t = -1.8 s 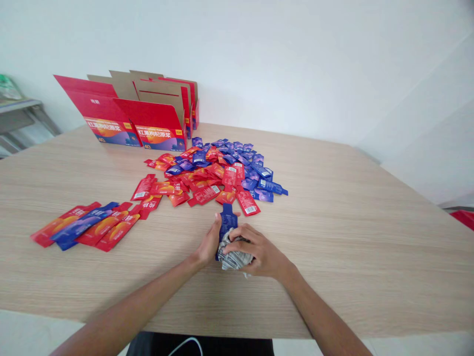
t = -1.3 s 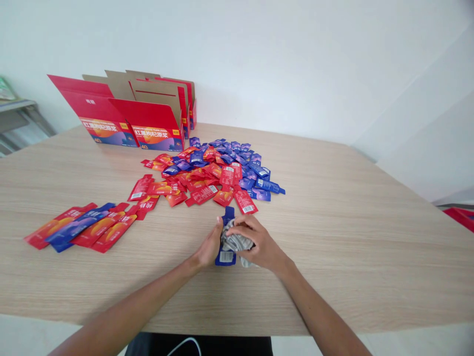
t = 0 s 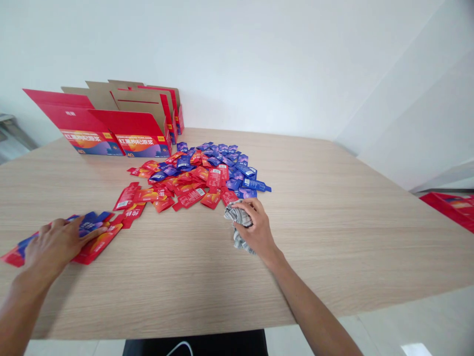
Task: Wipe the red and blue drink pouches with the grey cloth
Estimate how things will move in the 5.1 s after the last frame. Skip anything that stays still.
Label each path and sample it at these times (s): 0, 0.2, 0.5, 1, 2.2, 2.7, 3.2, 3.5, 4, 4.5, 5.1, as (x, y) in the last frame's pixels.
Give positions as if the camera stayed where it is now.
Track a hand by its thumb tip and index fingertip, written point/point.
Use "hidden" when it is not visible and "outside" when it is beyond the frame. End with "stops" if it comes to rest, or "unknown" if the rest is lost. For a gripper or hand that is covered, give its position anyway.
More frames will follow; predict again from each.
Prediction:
grey striped cloth: (240, 223) (240, 223) (249, 218) (252, 215) (231, 227) (218, 246) (225, 240) (226, 233) (219, 248) (230, 231) (238, 225)
blue drink pouch: (74, 233) (64, 241) stops
red drink pouch: (230, 199) (230, 199) (230, 199) (231, 198) (218, 232) (207, 222) (208, 224) (210, 228) (208, 221) (212, 228) (207, 220)
left hand: (103, 226)/(84, 225) (115, 216)/(101, 216) (203, 212)/(208, 208) (240, 206)/(229, 192) (218, 220)/(227, 220) (209, 217)/(213, 226) (211, 219)/(214, 225) (213, 221)/(217, 225) (209, 217)/(211, 227) (213, 222)/(218, 225) (208, 215)/(219, 220)
right hand: (237, 220)/(231, 209) (238, 219)/(232, 208) (246, 211)/(243, 200) (249, 207)/(247, 197) (230, 227)/(223, 215) (218, 249)/(207, 242) (222, 240)/(213, 232) (225, 236)/(216, 226) (216, 250)/(207, 242) (227, 232)/(219, 222) (236, 220)/(231, 210)

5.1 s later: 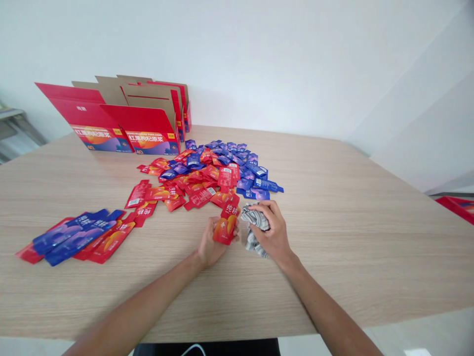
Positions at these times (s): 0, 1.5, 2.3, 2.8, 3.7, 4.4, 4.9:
grey striped cloth: (256, 226) (244, 231) (249, 230) (244, 235) (249, 232) (248, 230) (255, 224)
red drink pouch: (227, 222) (232, 232) (232, 232) (231, 231) (156, 235) (95, 238) (93, 240)
right hand: (254, 222)/(249, 211) (241, 233)/(232, 226) (246, 228)/(236, 218) (242, 236)/(231, 228) (245, 234)/(237, 225) (245, 233)/(238, 223) (251, 224)/(244, 213)

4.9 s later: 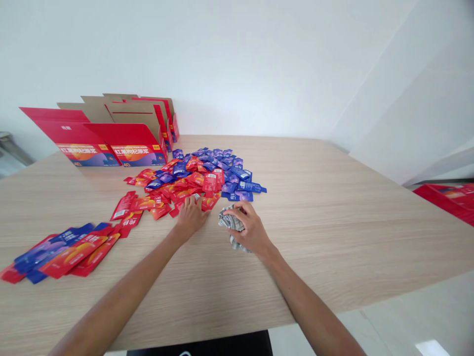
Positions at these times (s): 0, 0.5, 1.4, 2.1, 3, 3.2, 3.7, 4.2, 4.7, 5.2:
grey striped cloth: (233, 224) (236, 224) (218, 241) (220, 238) (221, 238) (230, 229) (225, 233) (235, 224) (230, 228) (215, 247)
red drink pouch: (210, 202) (211, 208) (208, 227) (210, 232) (211, 229) (213, 231) (214, 232) (210, 229) (214, 232) (215, 230)
left hand: (208, 210)/(202, 199) (215, 217)/(208, 200) (205, 225)/(212, 230) (205, 227)/(214, 229) (205, 227)/(215, 227) (207, 228)/(217, 226) (207, 227)/(218, 224) (208, 227)/(217, 219) (213, 224)/(216, 219) (209, 222)/(218, 225)
right hand: (230, 225)/(222, 215) (234, 221)/(226, 212) (215, 246)/(206, 237) (219, 240)/(209, 233) (218, 240)/(209, 233) (228, 228)/(219, 219) (223, 234)/(214, 226) (234, 219)/(228, 211) (228, 227)/(221, 220) (214, 253)/(206, 247)

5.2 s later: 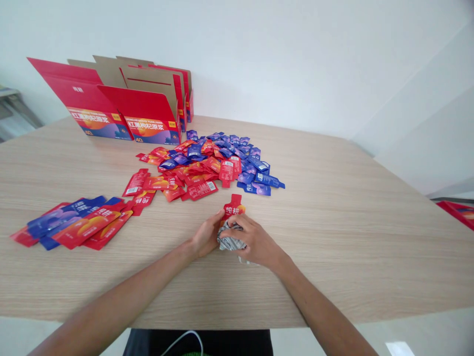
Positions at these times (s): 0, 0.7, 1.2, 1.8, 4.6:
grey striped cloth: (232, 238) (237, 235) (234, 241) (234, 242) (259, 217)
red drink pouch: (232, 220) (231, 225) (229, 226) (230, 225) (48, 205)
left hand: (226, 211)/(236, 215) (228, 213)/(236, 217) (227, 214)/(236, 220) (229, 214)/(236, 221) (210, 191)/(205, 181)
right hand: (229, 243)/(222, 237) (232, 237)/(224, 230) (231, 243)/(223, 237) (230, 245)/(222, 238) (256, 214)/(251, 202)

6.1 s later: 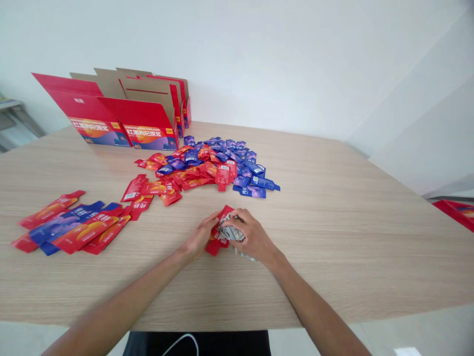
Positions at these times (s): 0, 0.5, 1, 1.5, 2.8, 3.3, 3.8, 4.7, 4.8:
grey striped cloth: (233, 232) (238, 228) (231, 235) (225, 248) (232, 237) (240, 228) (233, 233) (247, 224) (248, 223)
red drink pouch: (220, 230) (222, 231) (222, 226) (224, 224) (218, 226) (222, 234) (218, 228) (156, 227) (154, 226)
left hand: (222, 218)/(227, 212) (224, 221)/(229, 214) (221, 219)/(226, 210) (219, 219)/(224, 209) (216, 215)/(229, 230) (218, 218)/(232, 246) (218, 216)/(226, 237) (144, 236)/(151, 222) (134, 235)/(142, 224)
right hand: (227, 237)/(221, 229) (234, 227)/(227, 218) (229, 236)/(221, 228) (223, 249)/(215, 243) (229, 238)/(221, 228) (238, 227)/(230, 217) (229, 235)/(223, 228) (244, 220)/(240, 209) (245, 219)/(242, 208)

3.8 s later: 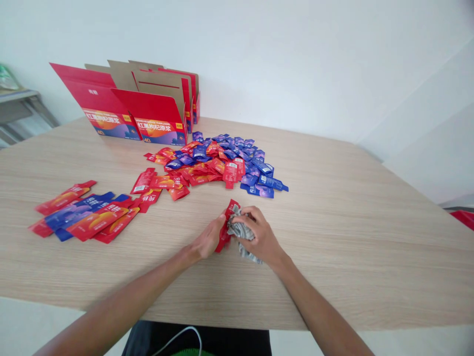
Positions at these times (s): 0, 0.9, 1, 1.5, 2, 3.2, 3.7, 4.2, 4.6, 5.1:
grey striped cloth: (241, 230) (256, 222) (258, 222) (264, 218) (266, 216) (252, 240) (250, 246) (257, 237) (256, 224) (234, 246)
red drink pouch: (227, 224) (164, 220) stops
red drink pouch: (230, 172) (230, 172) (230, 172) (230, 172) (233, 171) (229, 207) (226, 214) (226, 219) stops
left hand: (226, 212)/(234, 234) (152, 228)/(159, 215) (143, 227)/(150, 216) (190, 203)/(197, 191) (238, 183)/(229, 171) (224, 196)/(224, 204) (216, 196)/(225, 202) (234, 216)/(240, 207) (218, 201)/(237, 207) (219, 204)/(240, 210)
right hand: (237, 233)/(231, 225) (253, 218)/(250, 207) (254, 217)/(252, 206) (261, 213)/(259, 202) (263, 210)/(262, 199) (248, 224)/(242, 212) (245, 224)/(240, 219) (245, 213)/(240, 216) (251, 216)/(251, 208) (228, 252)/(222, 245)

